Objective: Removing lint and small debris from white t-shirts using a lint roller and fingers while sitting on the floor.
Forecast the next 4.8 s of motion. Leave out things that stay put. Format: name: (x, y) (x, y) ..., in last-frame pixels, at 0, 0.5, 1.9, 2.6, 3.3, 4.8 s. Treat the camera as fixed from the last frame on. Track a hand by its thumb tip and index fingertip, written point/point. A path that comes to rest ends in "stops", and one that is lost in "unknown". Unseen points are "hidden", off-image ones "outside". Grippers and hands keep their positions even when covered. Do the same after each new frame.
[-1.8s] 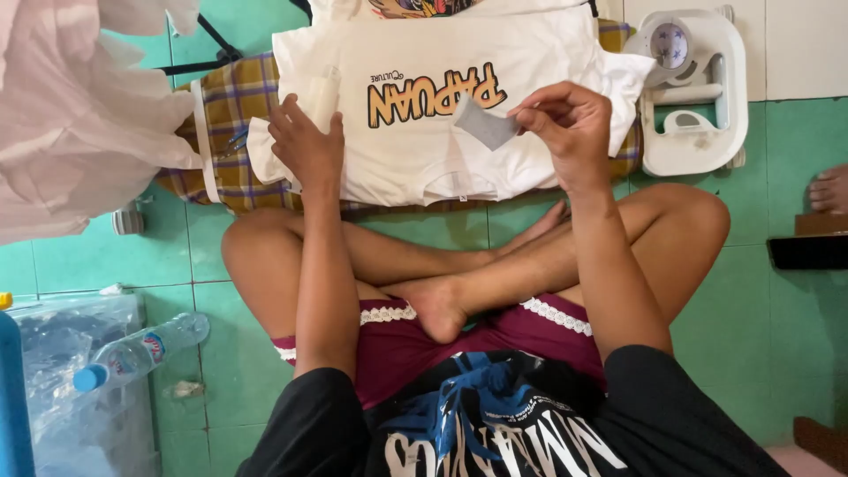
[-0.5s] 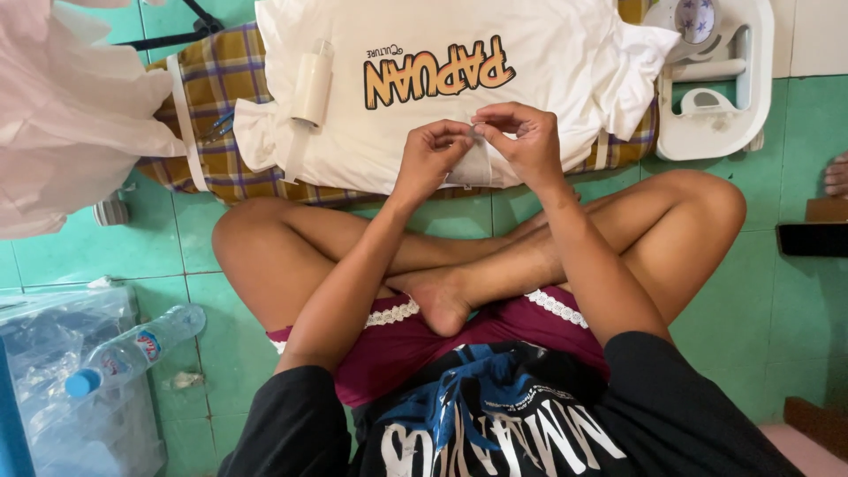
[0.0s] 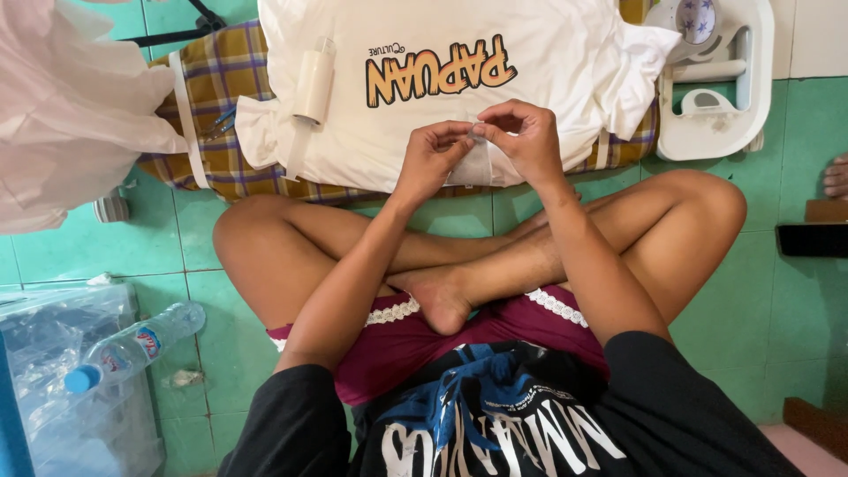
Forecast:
left hand: (476, 141)/(479, 125) (471, 134)/(474, 135) (462, 143)/(469, 132) (466, 136)/(466, 127) stops
right hand: (472, 126)/(480, 115) (472, 137)/(472, 132) (472, 135)/(467, 126) (471, 132)/(464, 132) (469, 131)/(466, 127) (472, 131)/(468, 126)

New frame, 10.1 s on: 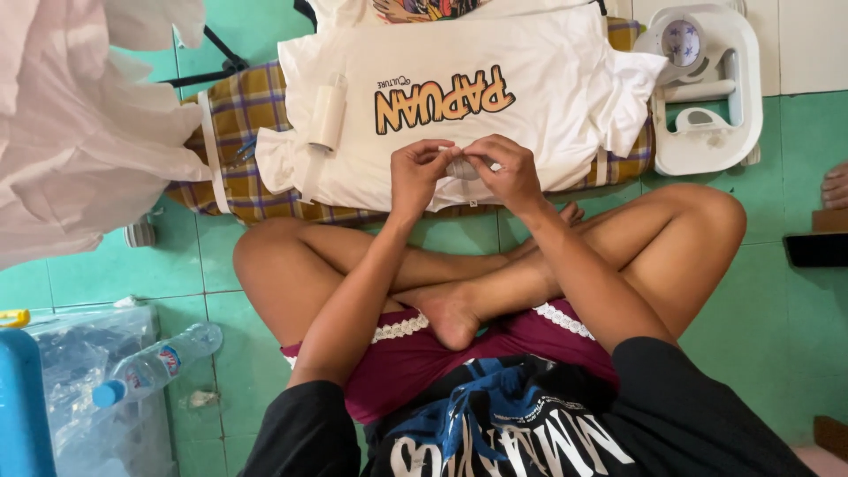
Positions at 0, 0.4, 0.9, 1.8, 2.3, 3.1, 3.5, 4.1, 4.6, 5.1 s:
used sticky lint sheet: (461, 163) (463, 160) (465, 159) (455, 155) (457, 155) (457, 154) (454, 150) stops
right hand: (465, 154)/(461, 152) (465, 158)/(463, 152) (467, 152)/(465, 148) (463, 152)/(458, 144) (469, 150)/(461, 146) (465, 157)/(463, 152) (462, 155)/(462, 143) (458, 154)/(461, 138) (460, 148)/(457, 144) (459, 152)/(464, 135)

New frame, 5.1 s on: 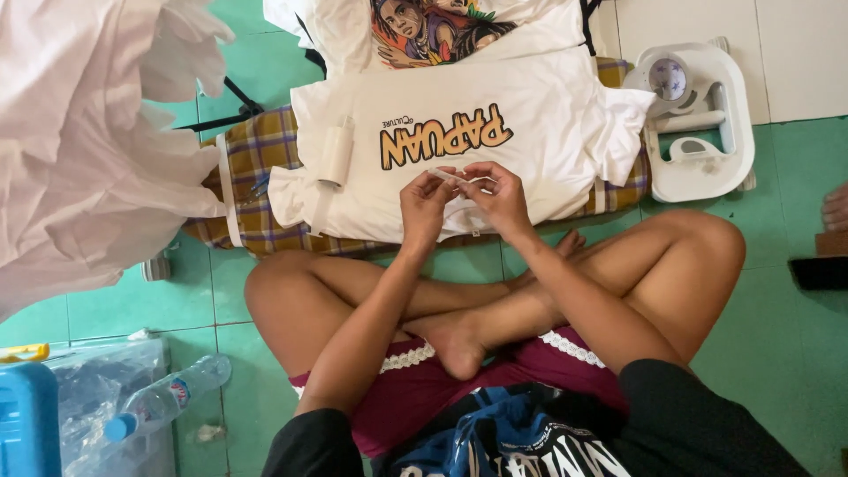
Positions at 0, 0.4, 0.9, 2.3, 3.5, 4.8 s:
used sticky lint sheet: (453, 179) (459, 182) (450, 181) (453, 196) (465, 185) hidden
left hand: (456, 179)/(455, 168) (454, 178)/(453, 178) (452, 180)/(451, 169) (456, 175)/(459, 171) (467, 175)/(473, 184) (266, 190)/(262, 188)
right hand: (460, 186)/(464, 169) (465, 181)/(464, 176) (459, 191)/(467, 176) (448, 204)/(449, 202) (465, 190)/(479, 167) (324, 204)/(344, 211)

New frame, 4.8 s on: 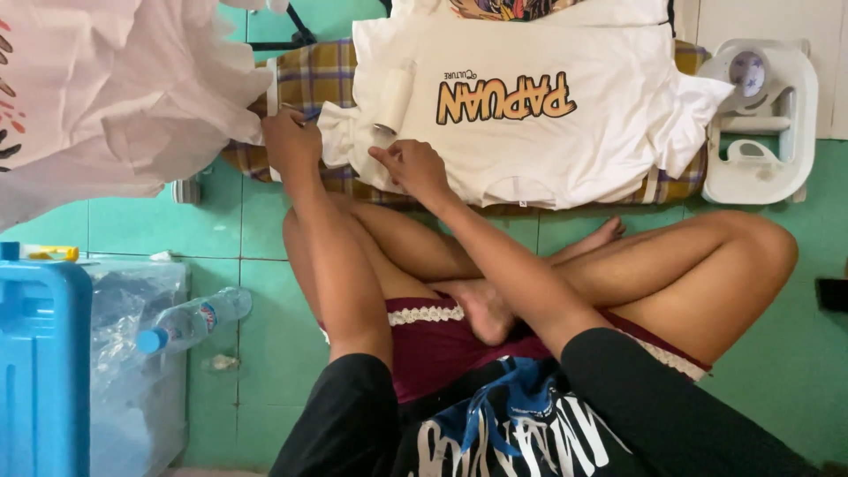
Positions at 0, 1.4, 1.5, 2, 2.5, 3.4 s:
white lint roller: (390, 114) (553, 173) (576, 173) (571, 155) stops
left hand: (307, 126)/(303, 123) (468, 178)/(436, 102) (467, 180)/(434, 101) (466, 188)/(435, 102) stops
right hand: (370, 149)/(386, 160) (548, 212)/(551, 220) (568, 212)/(566, 220) (566, 183)/(565, 197) (792, 202)/(800, 198) (787, 292)/outside

